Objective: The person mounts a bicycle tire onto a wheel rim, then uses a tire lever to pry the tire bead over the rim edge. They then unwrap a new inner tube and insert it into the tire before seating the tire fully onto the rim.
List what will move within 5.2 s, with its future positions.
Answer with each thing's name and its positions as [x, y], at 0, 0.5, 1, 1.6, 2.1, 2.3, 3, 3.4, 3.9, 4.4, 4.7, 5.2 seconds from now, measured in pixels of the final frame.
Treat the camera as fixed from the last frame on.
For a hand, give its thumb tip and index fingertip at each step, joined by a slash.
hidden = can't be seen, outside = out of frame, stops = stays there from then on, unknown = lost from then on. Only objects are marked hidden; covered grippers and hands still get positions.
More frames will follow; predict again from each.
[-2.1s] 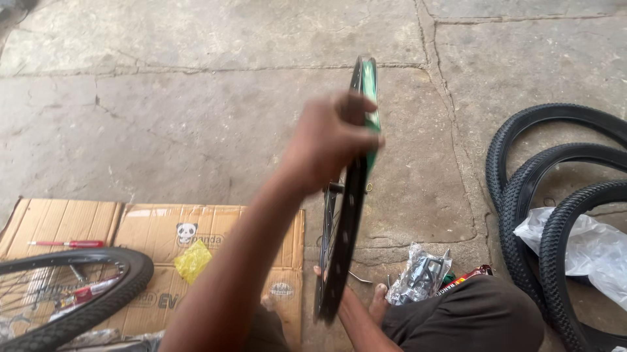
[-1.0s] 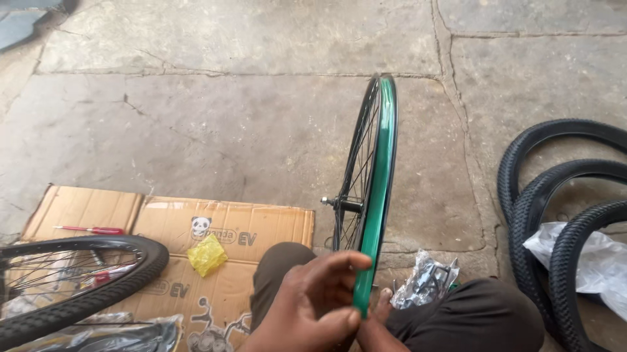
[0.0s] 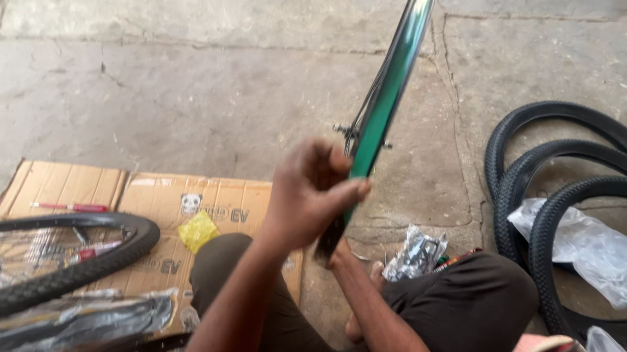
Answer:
spoked wheel rim with green rim tape: [366, 135] [363, 135] [363, 130] [349, 117] [351, 94] [347, 94] [340, 97] [349, 101] [346, 100] [342, 101] [340, 104] [364, 110]
left hand: [361, 179]/[341, 166] [362, 174]/[352, 152] [364, 174]/[355, 146] [361, 142]/[353, 113] [358, 67]/[356, 52] [357, 67]/[355, 54] [349, 87]/[352, 76] [355, 85]/[363, 91] [349, 89]/[352, 83] [342, 88]/[341, 84] [348, 84]/[316, 61] [400, 119]/[391, 99]
right hand: [318, 210]/[317, 213] [321, 222]/[328, 225] [321, 221]/[325, 225] [348, 213]/[348, 218] [355, 181]/[357, 174] [347, 181]/[346, 185] [364, 154]/[363, 148] [362, 160]/[359, 163] [361, 162]/[357, 162] [350, 166]/[351, 161] [344, 171]/[343, 166] [462, 144]/[461, 141]

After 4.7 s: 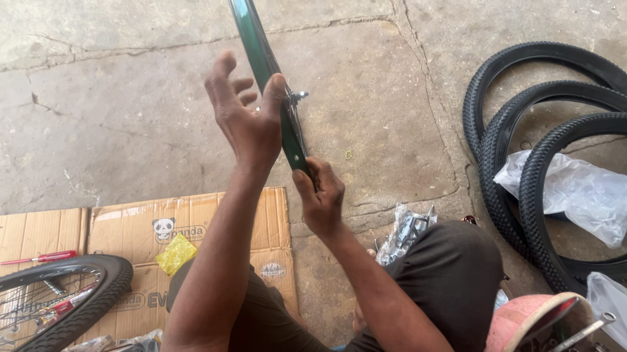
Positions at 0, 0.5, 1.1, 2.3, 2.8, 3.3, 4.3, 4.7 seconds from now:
spoked wheel rim with green rim tape: [279, 97] [311, 98] [333, 114] [347, 106] [323, 118] [316, 133] stops
black knobby bicycle tire: [588, 198] [588, 198] [588, 198] [624, 211] [580, 161] [493, 63] [294, 120] [298, 115]
left hand: [274, 76]/[230, 56] [345, 103]/[330, 82] [290, 109]/[272, 99] [301, 127]/[291, 107] [263, 145]/[254, 139] [237, 159]/[249, 167] [246, 168]/[214, 180] [241, 174]/[213, 180]
right hand: [297, 171]/[297, 165] [416, 118]/[415, 114] [325, 165]/[337, 149] [503, 217]/[537, 217] unknown

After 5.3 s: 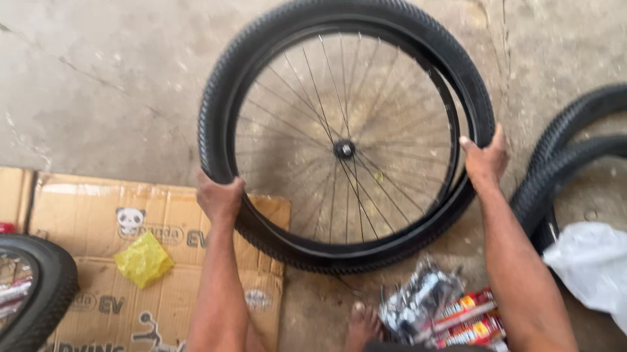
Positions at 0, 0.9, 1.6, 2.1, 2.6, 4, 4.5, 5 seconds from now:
black knobby bicycle tire: [346, 135] [336, 140] [337, 144] [342, 146] [345, 144] [344, 160] [338, 167] [334, 165]
left hand: [236, 175]/[203, 166] [245, 177]/[199, 172] [258, 207]/[213, 214] [262, 213]/[227, 223] [256, 207]/[226, 211] [255, 216]/[238, 212] [243, 183]/[203, 155] [244, 198]/[215, 191]
right hand: [461, 141]/[500, 123] [447, 177]/[464, 172] [325, 226]/[346, 196] [281, 230]/[284, 225] [267, 227]/[264, 221] [253, 238]/[255, 230] [265, 226]/[265, 222] [289, 254]/[303, 242]

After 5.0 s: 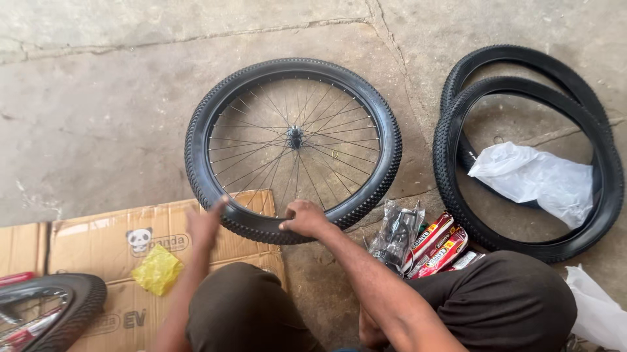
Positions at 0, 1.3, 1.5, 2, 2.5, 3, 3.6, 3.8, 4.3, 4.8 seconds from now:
spoked wheel rim with green rim tape: [295, 140] [296, 148] [294, 147] [292, 151] stops
black knobby bicycle tire: [294, 150] [289, 150] [289, 149] [280, 149] [286, 147] [296, 145] [291, 145] stops
metal tire lever: hidden hidden hidden [297, 264] [258, 202] [246, 219] [235, 246] [260, 236] [270, 245] [256, 276]
left hand: [231, 190]/[206, 196] [227, 199]/[197, 204] [229, 199]/[198, 207] [228, 199]/[192, 199] [223, 199]/[176, 198] [224, 209]/[190, 204] [229, 207]/[191, 202] [229, 205]/[190, 205] [230, 206]/[191, 203] [233, 211]/[191, 217]
right hand: [278, 228]/[288, 219] [329, 271]/[325, 253] [335, 265]/[330, 249] [305, 266]/[305, 271] [259, 206]/[260, 208] [251, 219]/[245, 223] [230, 250]/[234, 251] [265, 242]/[261, 239] [269, 250]/[275, 250] [255, 270]/[255, 272]

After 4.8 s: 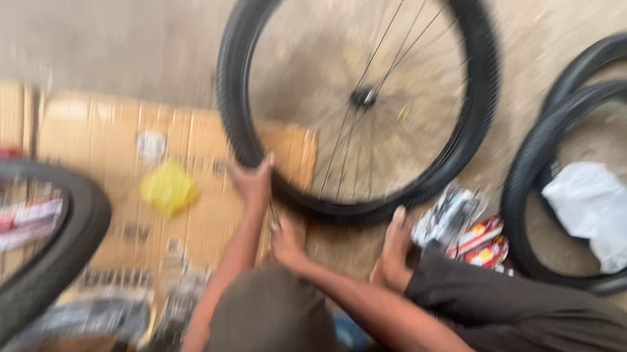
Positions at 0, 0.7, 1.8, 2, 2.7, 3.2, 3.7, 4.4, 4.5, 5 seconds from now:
black knobby bicycle tire: [359, 90] [356, 91] [371, 97] [371, 96] [365, 99] [369, 103] [361, 96] [370, 104] [370, 106] [361, 100]
metal tire lever: [274, 221] [307, 177] [273, 138] [259, 150] [294, 174] [287, 184] [276, 200] [287, 181] [285, 185] [278, 201]
left hand: [268, 144]/[216, 135] [266, 138]/[222, 129] [261, 141]/[240, 130] [260, 143]/[243, 130] [260, 146]/[238, 137] [271, 162]/[246, 151] [270, 154]/[254, 145] [271, 161]/[250, 147] [270, 162]/[251, 148] [271, 159]/[256, 148]
right hand: [274, 215]/[273, 216] [300, 167]/[298, 174] [281, 147]/[278, 153] [269, 164]/[272, 167] [301, 181]/[298, 181] [299, 197]/[300, 202] [281, 208]/[279, 211] [296, 193]/[299, 196] [290, 200]/[296, 204] [281, 215]/[284, 217]

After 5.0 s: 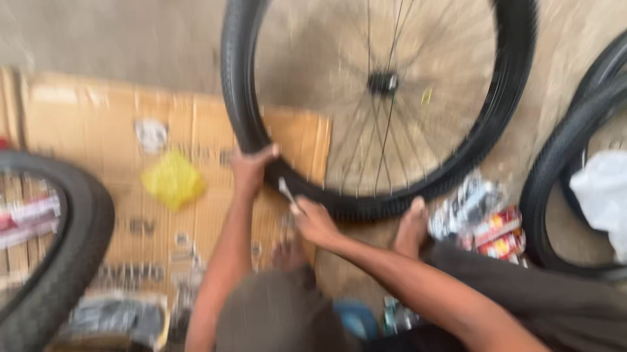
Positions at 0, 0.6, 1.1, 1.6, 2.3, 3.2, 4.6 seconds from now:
spoked wheel rim with green rim tape: [382, 82] [383, 89] [380, 80] [379, 70] [387, 70] [401, 83] [401, 83]
black knobby bicycle tire: [380, 81] [384, 93] [374, 81] [361, 72] [373, 72] [390, 89] [390, 89]
metal tire lever: [289, 195] [337, 189] [331, 198] [316, 202] [367, 185] [350, 135] [350, 135]
red inner tube packet: [493, 226] [493, 226] [493, 226] [493, 226] [493, 226] [481, 235] outside
left hand: [280, 148]/[264, 135] [278, 151]/[258, 137] [279, 149]/[260, 136] [297, 156]/[276, 143] [289, 141]/[262, 130] [494, 204]/[482, 164] [537, 254]/[556, 175]
right hand: [291, 206]/[294, 208] [346, 195]/[356, 194] [332, 210]/[339, 209] [313, 204]/[319, 203] [358, 181]/[354, 171] [514, 196]/[522, 199] outside

